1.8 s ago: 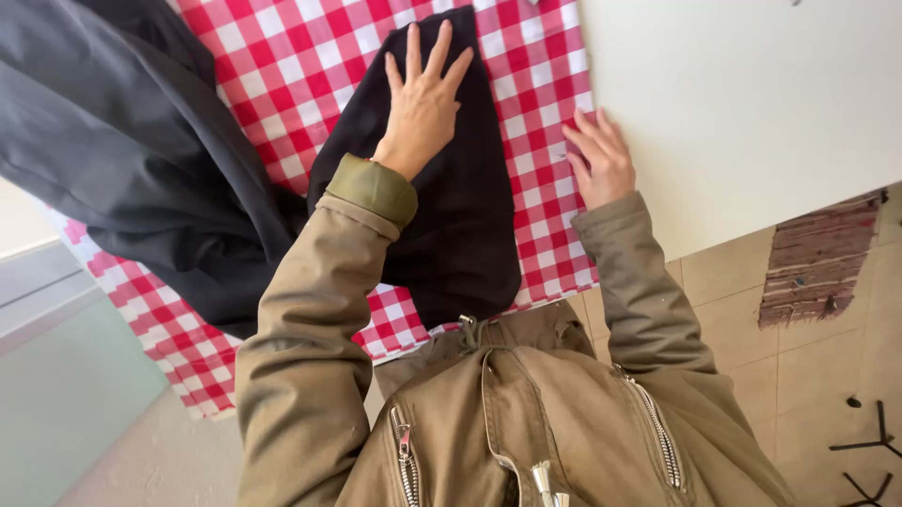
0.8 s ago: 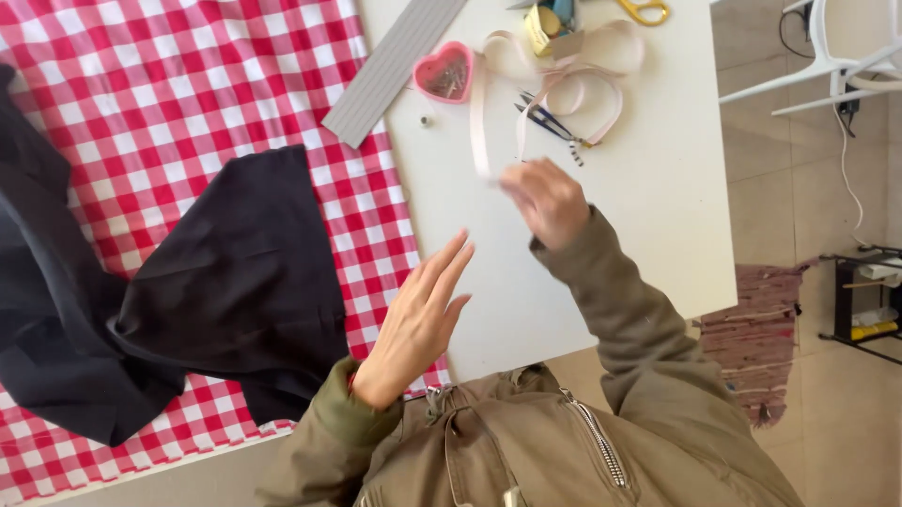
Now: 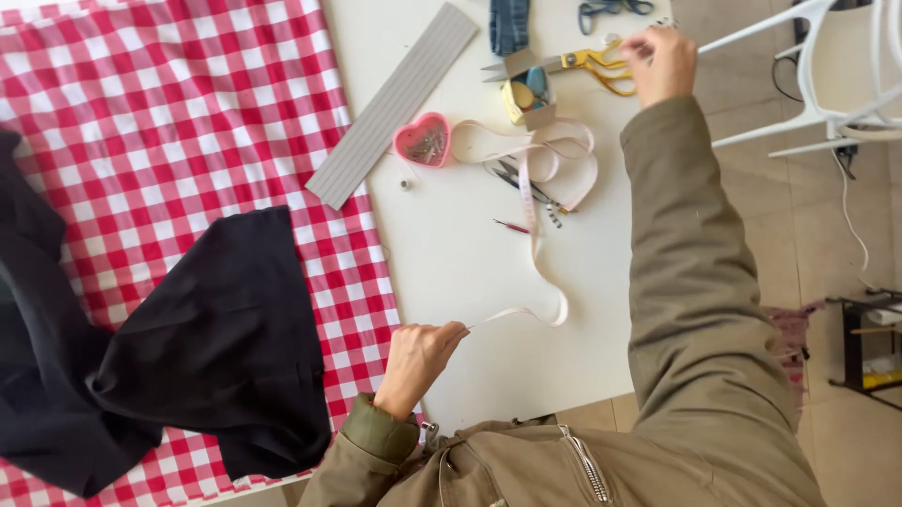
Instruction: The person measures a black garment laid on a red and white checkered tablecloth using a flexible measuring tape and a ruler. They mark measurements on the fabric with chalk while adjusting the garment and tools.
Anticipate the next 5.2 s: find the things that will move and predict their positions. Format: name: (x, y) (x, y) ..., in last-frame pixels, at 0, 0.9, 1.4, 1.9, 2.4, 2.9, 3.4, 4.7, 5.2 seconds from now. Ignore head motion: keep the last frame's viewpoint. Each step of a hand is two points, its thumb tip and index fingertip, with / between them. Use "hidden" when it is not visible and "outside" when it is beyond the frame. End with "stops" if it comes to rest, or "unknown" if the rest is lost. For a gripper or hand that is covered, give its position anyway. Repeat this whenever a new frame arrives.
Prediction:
pale pink measuring tape: (533, 218) (542, 219) (536, 219) (541, 221) (544, 222) (542, 225) (550, 220) (554, 211) (549, 205)
yellow chalk piece: (521, 94) (568, 96) (593, 96) (614, 119) (613, 110) (612, 101) stops
light blue chalk piece: (537, 80) (537, 80) (537, 80) (537, 80) (544, 108) (620, 97) (619, 73) stops
whitish chalk piece: hidden hidden hidden hidden hidden hidden hidden (573, 104) (603, 102)
left hand: (466, 333)/(457, 334) (464, 328)/(459, 328) (459, 327)/(458, 324) (466, 324)/(460, 322) (468, 325)/(462, 324) (466, 325)/(461, 324) (471, 322)/(465, 321) (475, 317)/(471, 315) (475, 313)/(471, 309)
right hand: (620, 56)/(622, 47) (541, 101)/(557, 85) (601, 93)/(604, 90) (596, 116)/(613, 96) (552, 102)/(557, 91) (614, 93)/(622, 87) (537, 142)/(524, 128) (595, 102)/(588, 100) (619, 96)/(620, 95)

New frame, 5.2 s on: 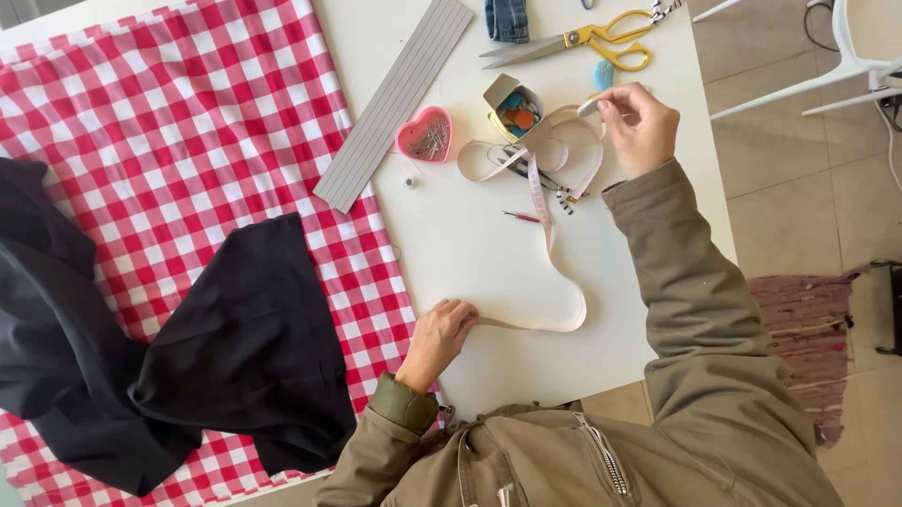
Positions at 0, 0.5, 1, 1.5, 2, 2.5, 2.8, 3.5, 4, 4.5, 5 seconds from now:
pale pink measuring tape: (541, 211) (545, 213) (545, 213) (543, 213) (544, 217) (538, 216) (536, 215) (514, 212) (452, 273) (433, 311) (422, 321)
orange chalk piece: (524, 120) (524, 120) (587, 120) (632, 121) (614, 114) (614, 114) (614, 114) (614, 114) hidden hidden hidden
left hand: (475, 320)/(471, 317) (474, 320)/(470, 316) (475, 321)/(471, 317) (475, 319)/(471, 315) (475, 322)/(471, 317) (469, 323)/(466, 319) (467, 323)/(463, 319) (459, 322)/(454, 319) (418, 377)/(414, 365) (380, 401)/(383, 384) (333, 374)/(329, 358)
right hand: (602, 101)/(603, 100) (543, 117)/(552, 109) (523, 119)/(533, 110) (634, 122)/(645, 113) (533, 116)/(526, 108) (533, 103)/(527, 101) (529, 116)/(525, 101) (533, 193)/(532, 184) (452, 330)/(442, 331) (396, 362)/(382, 361) (386, 353)/(387, 348)

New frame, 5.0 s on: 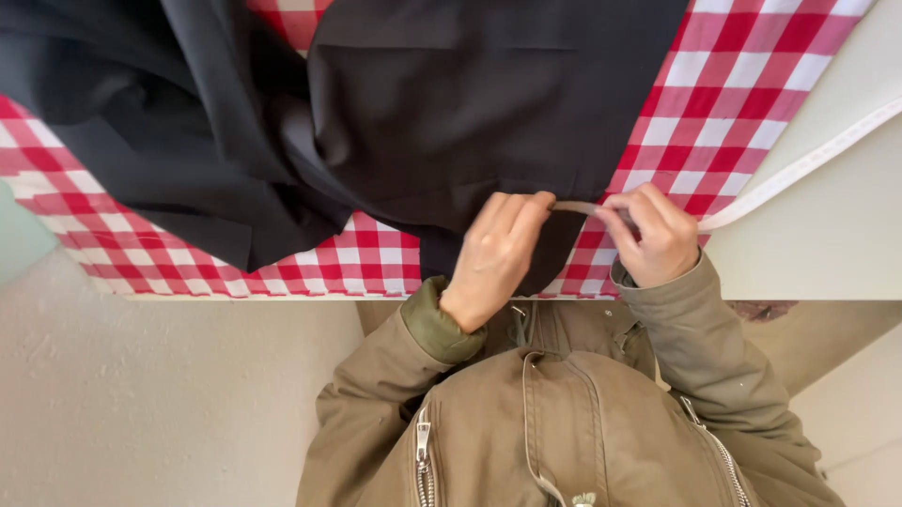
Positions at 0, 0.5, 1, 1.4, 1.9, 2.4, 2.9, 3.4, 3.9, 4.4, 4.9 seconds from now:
pale pink measuring tape: (740, 208) (726, 208) (726, 200) (727, 224) (730, 229) (736, 225) stops
left hand: (540, 220)/(548, 197) (564, 259)/(571, 208) (540, 249)/(569, 204) (572, 267)/(594, 234) (557, 256)/(590, 210) (556, 254)/(587, 208) (562, 251)/(579, 221) (569, 249)/(579, 221) (576, 252)/(586, 218) stops
right hand: (600, 210)/(613, 206) (594, 196)/(607, 197) (602, 204)/(616, 189) (612, 207)/(622, 211) (617, 202)/(625, 202) (619, 195)/(634, 208) (620, 191)/(639, 205) stops

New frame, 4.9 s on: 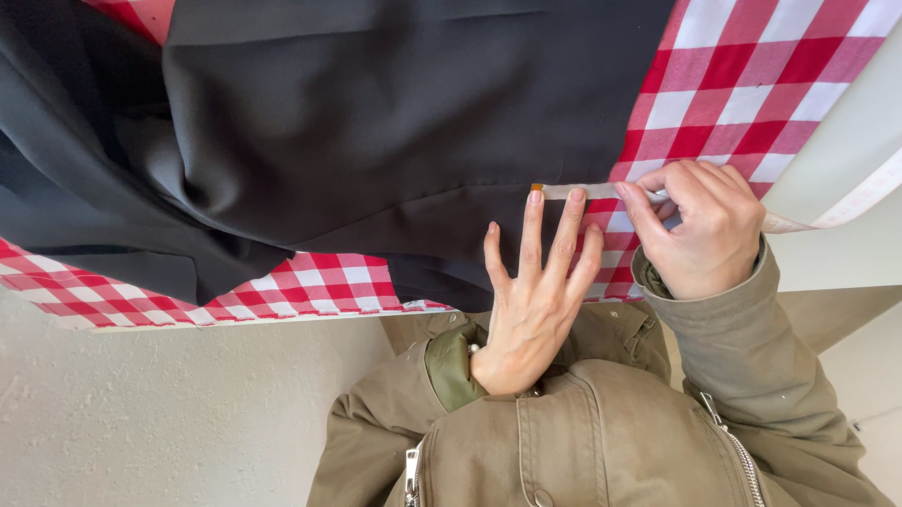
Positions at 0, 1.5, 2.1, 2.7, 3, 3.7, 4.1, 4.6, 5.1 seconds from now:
pale pink measuring tape: (775, 223) (773, 223) (773, 221) (775, 220) (790, 213) (801, 208) (801, 207) (795, 210) (802, 218)
small white chalk sliver: (657, 194) (657, 194) (656, 192) (659, 191) (674, 175) (677, 166) (675, 166) (672, 167) (681, 168)
left hand: (573, 265)/(590, 225) (569, 265)/(593, 223) (569, 262)/(592, 221) (576, 264)/(590, 216) (584, 245)/(599, 194) (564, 244)/(598, 185) (569, 243)/(599, 184) (567, 244)/(596, 187) outside
right hand: (624, 184)/(647, 200) (624, 181)/(647, 202) (621, 181)/(647, 201) (622, 182)/(647, 199) (641, 164)/(659, 174) (634, 153)/(657, 160) (634, 151)/(657, 159) (632, 155)/(658, 166) (638, 153)/(667, 171)

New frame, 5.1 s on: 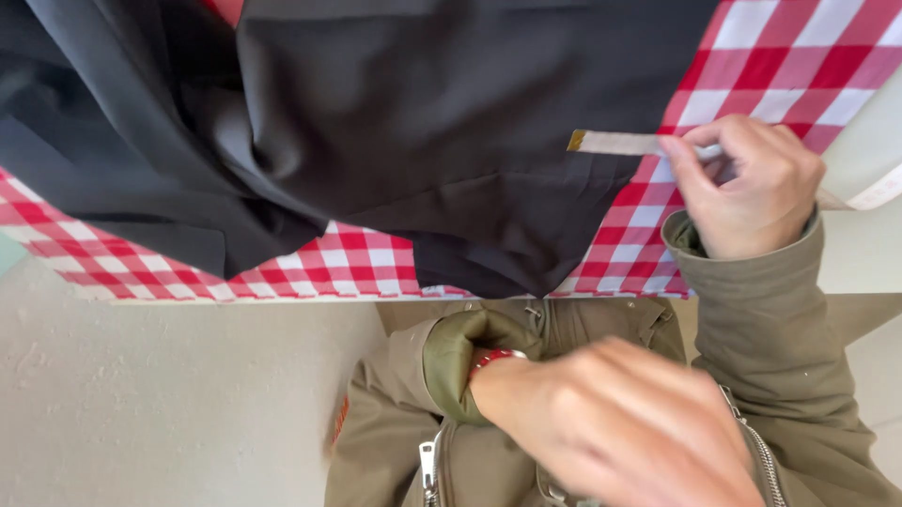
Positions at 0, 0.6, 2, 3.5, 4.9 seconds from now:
pale pink measuring tape: (832, 201) (826, 209) (815, 203) (745, 173) (762, 177)
small white chalk sliver: (709, 151) (709, 160) (691, 168) (840, 175) (593, 151)
left hand: (685, 477)/(734, 481) outside (590, 252)/(606, 199) (608, 255)/(614, 179) (587, 241)/(616, 181)
right hand: (666, 136)/(694, 154) (668, 143)/(690, 157) (647, 155)/(670, 164) (809, 170)/(799, 165) (603, 157)/(611, 151)

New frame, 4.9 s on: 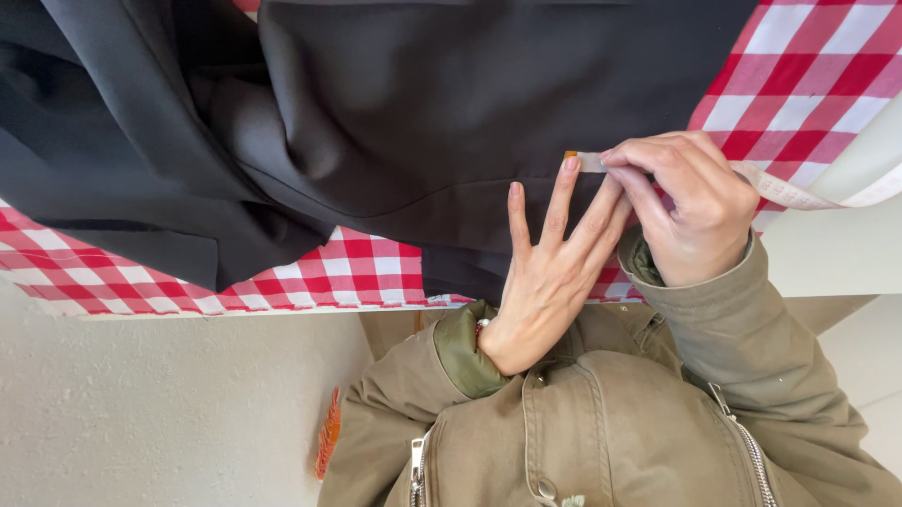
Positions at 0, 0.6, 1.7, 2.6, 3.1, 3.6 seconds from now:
pale pink measuring tape: (768, 186) (772, 186) (765, 182) (697, 165) (683, 169) (829, 203)
small white chalk sliver: (606, 158) (596, 153) (588, 150) (644, 146) (689, 182) (665, 176)
left hand: (592, 247)/(623, 187) (588, 252)/(623, 194) (597, 251)/(624, 196) (594, 248)/(623, 185) (588, 249)/(624, 188) (562, 296)/(585, 271)
right hand: (615, 164)/(625, 158) (601, 155)/(615, 142) (604, 148)/(605, 138) (657, 143)/(667, 137) (699, 184)/(710, 176) (669, 175)/(687, 173)

